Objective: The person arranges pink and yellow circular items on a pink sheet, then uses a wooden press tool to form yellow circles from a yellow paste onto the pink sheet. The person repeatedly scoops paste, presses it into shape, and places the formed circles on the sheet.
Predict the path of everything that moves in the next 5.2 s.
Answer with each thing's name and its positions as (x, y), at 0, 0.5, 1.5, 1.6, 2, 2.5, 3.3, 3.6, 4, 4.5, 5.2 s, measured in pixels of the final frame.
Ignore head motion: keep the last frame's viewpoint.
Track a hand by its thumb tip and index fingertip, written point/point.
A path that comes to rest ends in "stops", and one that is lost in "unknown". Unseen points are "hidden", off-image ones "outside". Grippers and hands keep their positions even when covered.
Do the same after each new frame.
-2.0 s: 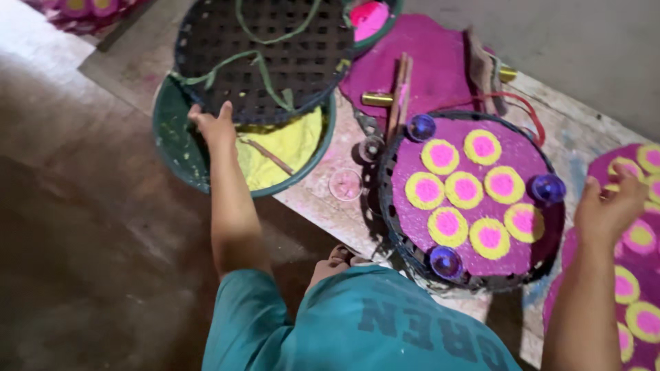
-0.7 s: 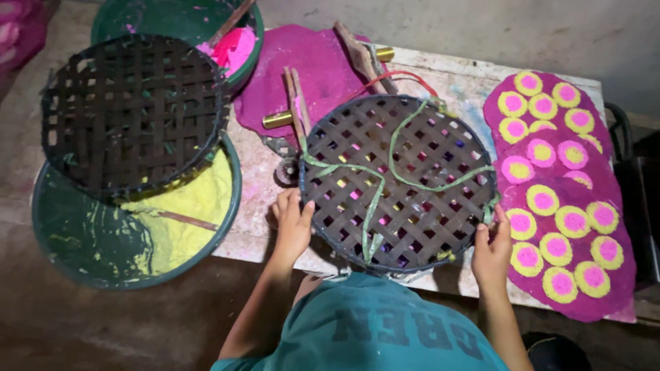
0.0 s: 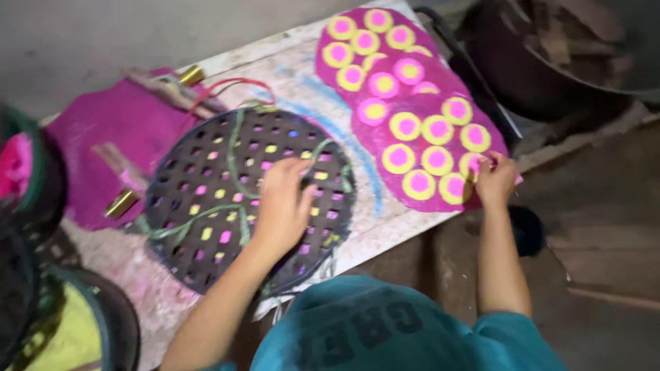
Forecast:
pink sheet with yellow-rimmed circles: (435, 153) (449, 146) (437, 125) (397, 127) (273, 191) stops
small clear reddish cup: hidden hidden hidden hidden hidden (167, 245) (169, 261) (177, 290) (200, 290) (228, 267) (228, 267)
small clear cup: hidden hidden hidden hidden hidden hidden hidden hidden hidden (295, 146) (348, 182)
left hand: (310, 192)/(304, 168) (388, 143)/(378, 134) (348, 111)/(341, 111) (296, 125)/(288, 124) (186, 234)/(181, 233) (179, 259)/(143, 248) (189, 272)/(112, 246) (204, 295)/(121, 271) (229, 296)/(163, 267) (189, 289)/(217, 254) (198, 283)/(211, 258)
right hand: (482, 157)/(487, 151) (517, 141)/(523, 141) (515, 62)/(515, 67) (468, 60)/(469, 64) (328, 128)/(330, 129) (330, 137)/(333, 134) (196, 231)/(180, 218) (182, 267)/(177, 262) (196, 145)/(198, 143) (302, 132)/(298, 130) (356, 169)/(355, 163)

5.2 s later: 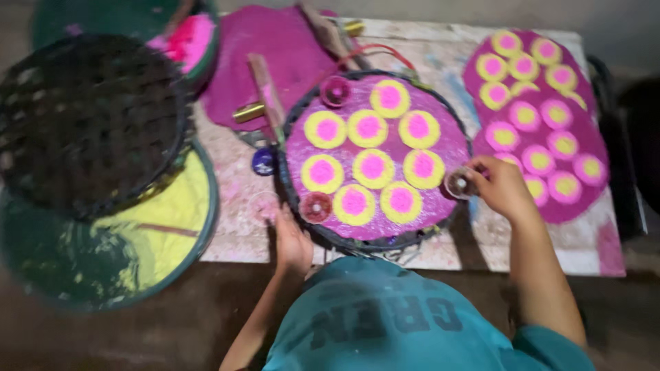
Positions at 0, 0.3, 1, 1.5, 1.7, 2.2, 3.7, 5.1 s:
dark woven tray with blue rim: (93, 126) (93, 126) (32, 117) (365, 121) (359, 144) (324, 94) (373, 155) (326, 254)
pink sheet with pink-rimmed circles: (541, 158) (541, 158) (541, 158) (541, 158) (541, 158) (541, 158) (541, 158) (594, 135)
small clear cup: (461, 183) (444, 184) (444, 184) (463, 180) (472, 178) (447, 171) hidden hidden
left hand: (278, 211)/(291, 195) (107, 226)/(61, 241) (23, 234)/outside (279, 185)/(260, 155) (286, 185)/(272, 160) (248, 181)/(240, 162) (301, 193)/(274, 170) (508, 96)/(502, 91)
right hand: (468, 175)/(467, 169) (474, 164)/(479, 154) (470, 163)/(470, 154) (506, 173)/(494, 153) (500, 186)/(499, 174) (471, 178)/(492, 151) (459, 155)/(471, 134) (647, 133)/(651, 122)

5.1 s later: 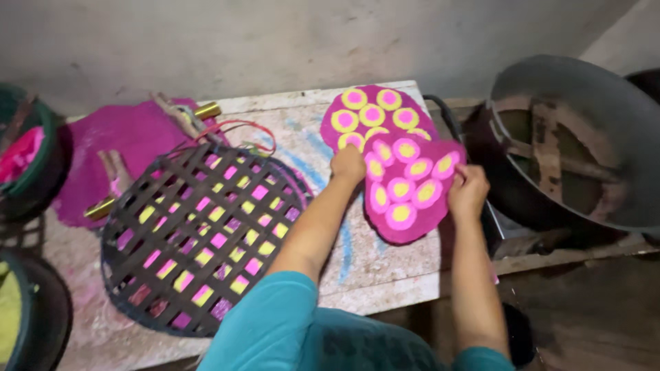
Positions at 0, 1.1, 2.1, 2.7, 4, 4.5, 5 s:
rimless woven tray with green string: outside outside outside outside outside (136, 209) (209, 244)
pink sheet with pink-rimmed circles: (409, 183) (190, 251) (219, 234) stops
small blue cup: (140, 259) (140, 259) (154, 289) (166, 306) (140, 306) stops
small blue cup: hidden hidden hidden hidden (311, 230) (303, 210) (303, 210)
left hand: (356, 157)/(352, 153) (80, 308)/(77, 308) (62, 343)/outside (98, 357)/(38, 315) outside outside (83, 296)/(65, 268)
right hand: (458, 172)/(457, 163) (262, 218)/(256, 205) (53, 305)/(45, 292) (116, 193)/(115, 187) (283, 229)/(285, 223) (236, 232)/(237, 208) (268, 269)/(279, 246)

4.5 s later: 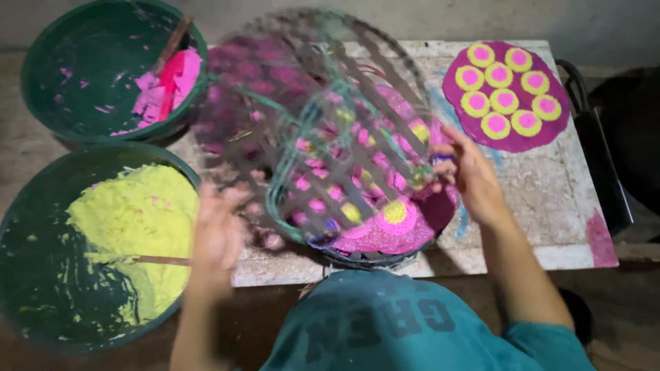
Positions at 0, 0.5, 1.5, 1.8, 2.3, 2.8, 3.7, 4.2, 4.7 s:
rimless woven tray with green string: (315, 129) (363, 173) (365, 148) (365, 148) (365, 148) (365, 148) (365, 148) hidden hidden
pink sheet with ten yellow-rimmed circles: (505, 96) (505, 96) (552, 80) (617, 108) (588, 151) (593, 143) (401, 149) (368, 152) (366, 138)
left hand: (231, 195)/(221, 169) (287, 202)/(269, 175) (550, 167)/(546, 133) (591, 104)/(593, 87) (525, 106)/(513, 97) (540, 97)/(537, 93) (312, 139)/(303, 134) (271, 247)/(264, 237) (347, 250)/(345, 248)
right hand: (465, 156)/(453, 134) (445, 202)/(452, 182) (503, 128)/(502, 127) (588, 179)/(586, 174) (657, 187)/outside outside (485, 68)/(482, 71) (459, 92)/(454, 98) (430, 43)/(410, 63)

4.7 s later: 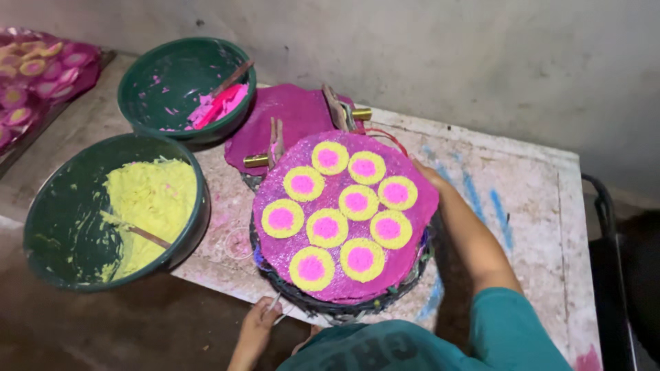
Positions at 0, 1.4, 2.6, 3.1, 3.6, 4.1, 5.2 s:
pink sheet with ten yellow-rimmed circles: (343, 213) (343, 213) outside outside outside outside outside
dark woven tray with red and white string handles: hidden (303, 332) outside outside outside outside outside
left hand: (280, 306)/(282, 305) (206, 269)/(229, 233) outside outside outside outside outside
right hand: (405, 152)/(390, 163) (424, 92)/(421, 101) unknown

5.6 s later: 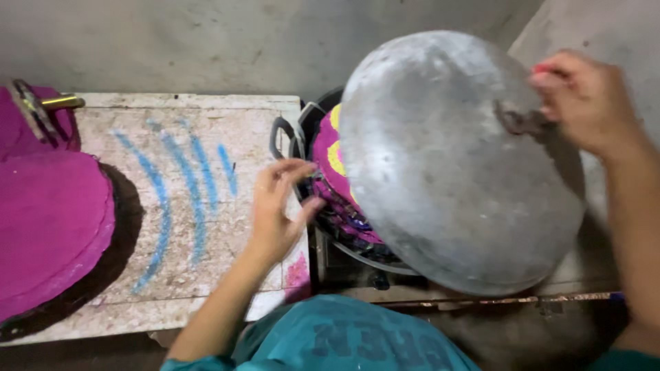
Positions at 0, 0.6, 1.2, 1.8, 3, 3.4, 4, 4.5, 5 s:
metal pot lid: (461, 163) (418, 174) (407, 177) (341, 180) hidden hidden hidden hidden hidden
wooden press with brass cylinder: (35, 109) (35, 109) (35, 109) (35, 109) (35, 109) (35, 109) (74, 122) outside outside
left hand: (318, 203)/(312, 171) (337, 219)/(336, 191) (333, 207)/(333, 180) (193, 259)/(197, 244) outside outside outside outside outside
right hand: (542, 81)/(540, 84) (426, 103)/(434, 104) (419, 105)/(429, 105) (352, 214)/(357, 205) outside outside (31, 145)/(38, 122) outside outside

